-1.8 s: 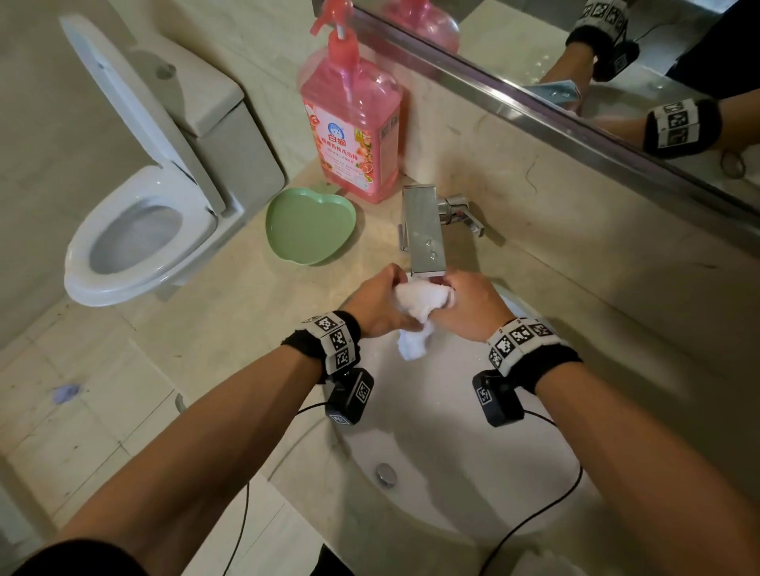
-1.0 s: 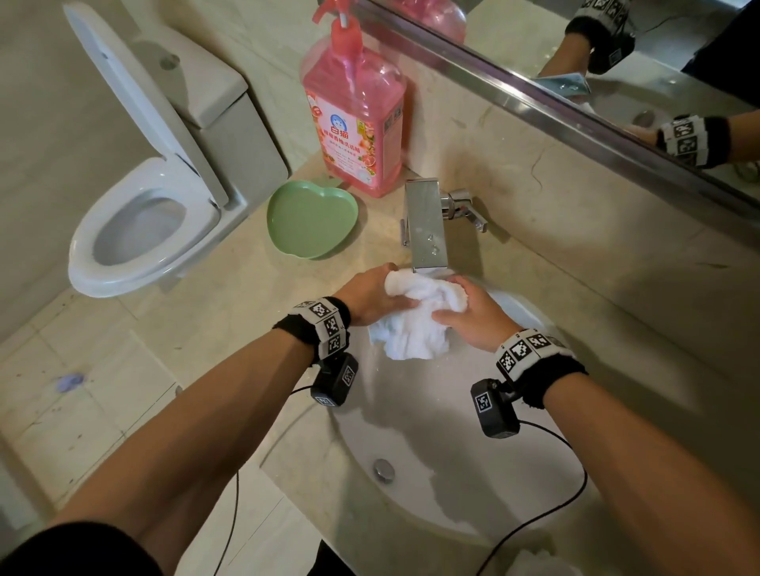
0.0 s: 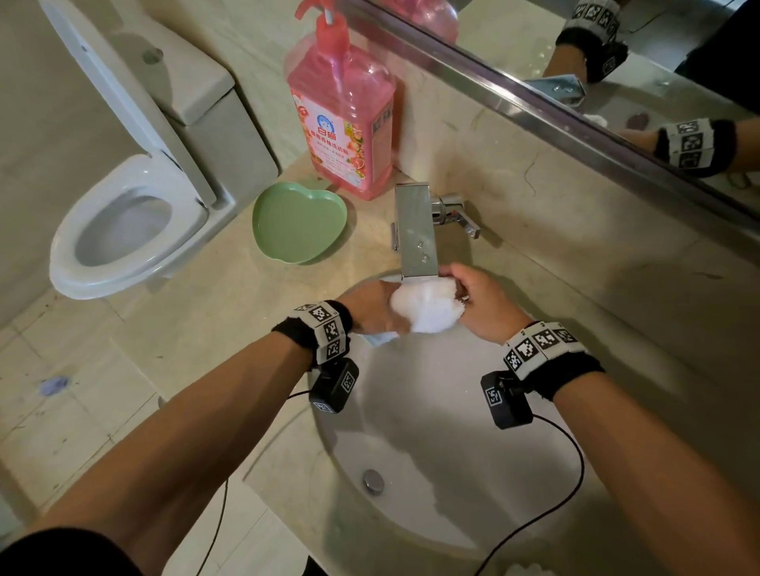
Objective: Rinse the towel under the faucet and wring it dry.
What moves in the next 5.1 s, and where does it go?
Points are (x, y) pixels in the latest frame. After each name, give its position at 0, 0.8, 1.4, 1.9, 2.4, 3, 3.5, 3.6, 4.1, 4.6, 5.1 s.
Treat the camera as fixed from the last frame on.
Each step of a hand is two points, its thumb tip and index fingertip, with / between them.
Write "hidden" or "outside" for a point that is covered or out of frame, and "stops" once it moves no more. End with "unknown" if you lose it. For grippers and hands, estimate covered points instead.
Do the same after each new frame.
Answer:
small white towel: (425, 305) (415, 299) (418, 301) (423, 300) (398, 301) (419, 307) (426, 309) (419, 303) (398, 312) (421, 316) (413, 321)
left hand: (411, 330)/(414, 305) (402, 320)/(406, 284) (404, 291)/(405, 290) (416, 306)/(418, 288) (401, 288)/(389, 262) (407, 297)/(403, 277) (413, 294)/(408, 277) (407, 289)/(397, 276) (382, 302)/(382, 280) (381, 320)/(395, 308) (407, 352)/(402, 326)
right hand: (444, 303)/(430, 274) (420, 314)/(416, 283) (425, 311)/(431, 315) (425, 311)/(425, 300) (398, 303)/(397, 285) (409, 316)/(429, 288) (411, 318)/(425, 295) (412, 314)/(429, 291) (410, 314)/(418, 286) (440, 313)/(454, 273) (437, 304)/(421, 297)

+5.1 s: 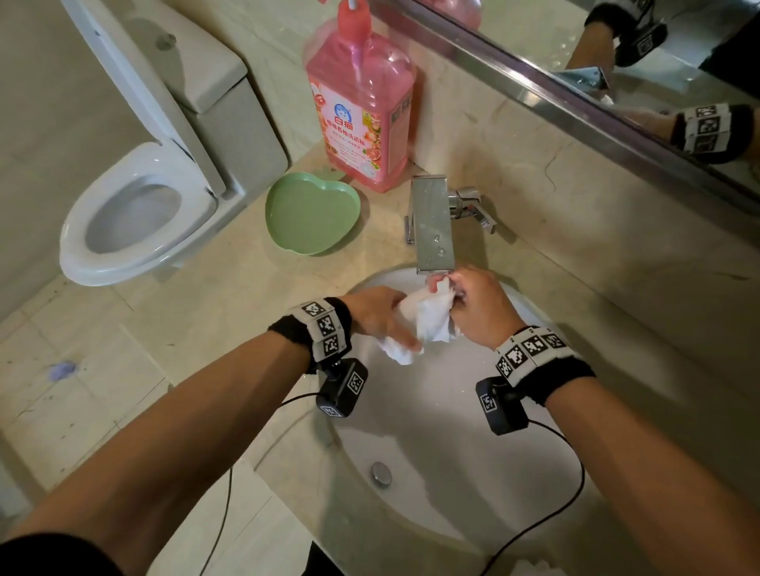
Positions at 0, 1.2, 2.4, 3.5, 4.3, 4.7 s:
small white towel: (425, 316) (423, 289) (435, 299) (406, 297) (432, 302) (397, 317)
left hand: (419, 347)/(414, 321) (405, 294)/(413, 268) (425, 293)/(420, 293) (400, 303)/(399, 266) (411, 288)/(411, 276) (367, 303)/(376, 289)
right hand: (450, 299)/(434, 292) (420, 311)/(419, 303) (442, 304)/(440, 299) (410, 310)/(411, 290) (442, 323)/(450, 281) (434, 311)/(413, 294)

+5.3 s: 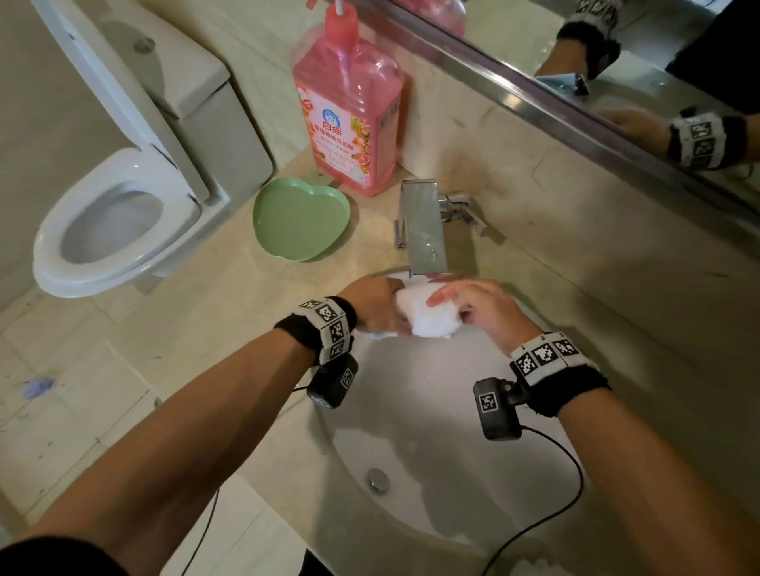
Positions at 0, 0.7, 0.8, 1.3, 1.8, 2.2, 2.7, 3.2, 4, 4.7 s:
small white towel: (427, 310) (432, 300) (425, 305) (426, 299) (420, 299) (410, 292) (421, 306) (416, 309) (431, 304) (417, 304)
left hand: (416, 332)/(407, 306) (402, 292)/(414, 273) (397, 298)/(412, 270) (414, 294)/(410, 294) (436, 317)/(427, 301) (409, 306)/(402, 276) (415, 291)/(420, 281) (389, 293)/(402, 277) (408, 309)/(406, 280) (396, 303)/(411, 256)
right hand: (450, 302)/(431, 299) (425, 325)/(437, 280) (409, 324)/(415, 276) (428, 303)/(426, 300) (425, 319)/(420, 290) (400, 317)/(418, 271) (431, 317)/(437, 291) (446, 317)/(440, 287) (450, 312)/(439, 275) (404, 328)/(408, 280)

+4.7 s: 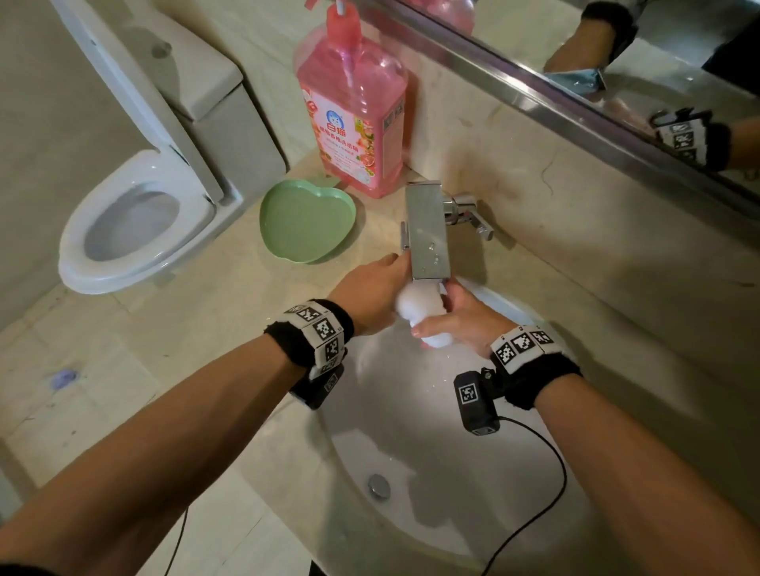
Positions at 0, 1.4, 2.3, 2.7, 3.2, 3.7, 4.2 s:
small white towel: (423, 309) (415, 297) (422, 311) (413, 315) (442, 305) (419, 304) (446, 302)
left hand: (401, 308)/(417, 260) (417, 314)/(415, 277) (414, 281)/(413, 267) (380, 323)/(391, 298) (431, 335)/(414, 281) (409, 332)/(399, 273) (423, 304)/(440, 284)
right hand: (408, 333)/(415, 284) (400, 316)/(423, 262) (433, 331)/(442, 291) (460, 307)/(438, 292) (468, 300)/(443, 290) (425, 309)/(414, 279) (438, 331)/(453, 280)

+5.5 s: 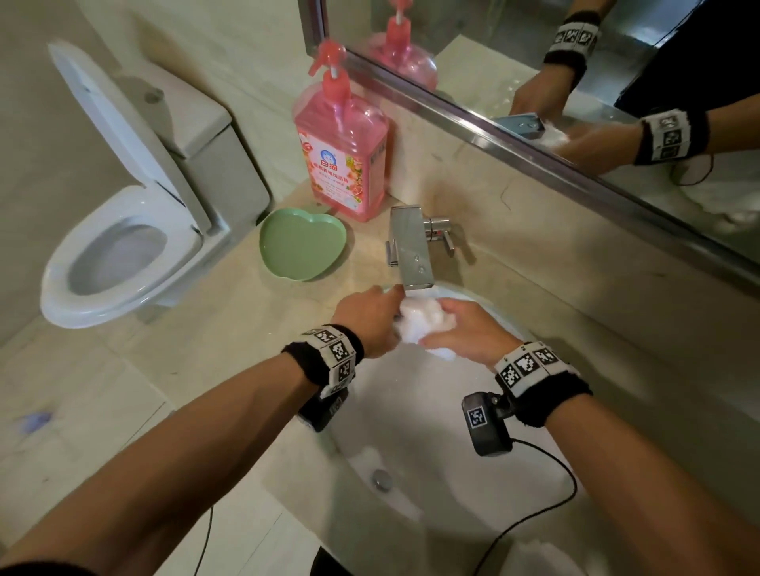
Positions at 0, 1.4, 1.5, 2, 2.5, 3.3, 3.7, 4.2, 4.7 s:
small white towel: (425, 322) (442, 393) (449, 387) (451, 370) (435, 381) (455, 381) (464, 381) (441, 407) (441, 409)
left hand: (396, 330)/(397, 300) (408, 405)/(402, 398) (424, 411)/(414, 389) (415, 339)/(427, 314) (406, 371)/(424, 356) (432, 351)/(451, 335) (429, 346)/(451, 333) (419, 409)/(425, 404) (414, 430)/(411, 426)
right hand: (418, 339)/(420, 308) (452, 408)/(453, 370) (457, 408)/(452, 367) (425, 395)/(427, 376) (423, 415)/(436, 394) (440, 405)/(452, 391) (429, 411)/(443, 402) (447, 418)/(452, 420) (451, 416)/(457, 401)

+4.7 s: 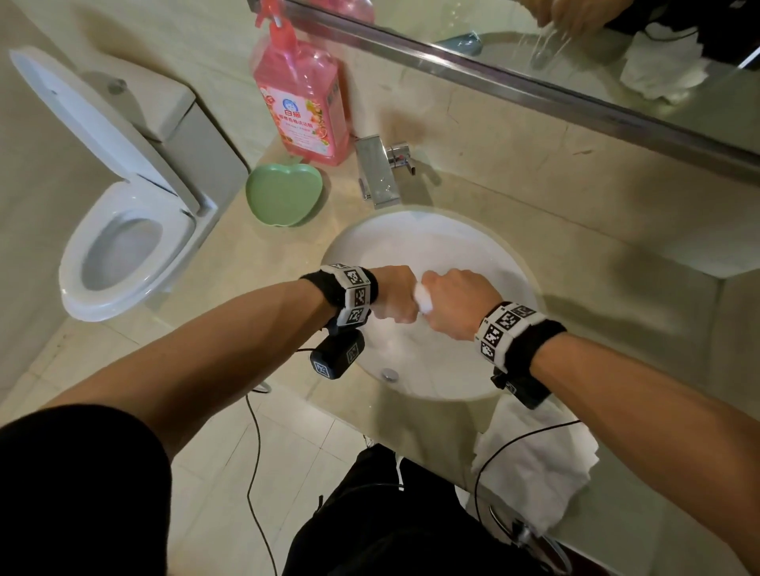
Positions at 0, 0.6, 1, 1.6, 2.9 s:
small white towel: (422, 297) (435, 263) (439, 235) (413, 266) (535, 458)
left hand: (402, 315)/(399, 313) (415, 275)/(413, 243) (433, 222)/(406, 227) (418, 255)/(407, 266) (510, 428)/(500, 424)
right hand: (431, 302)/(435, 291) (432, 270)/(434, 264) (442, 247)/(453, 233) (417, 271)/(420, 246) (560, 484)/(578, 474)

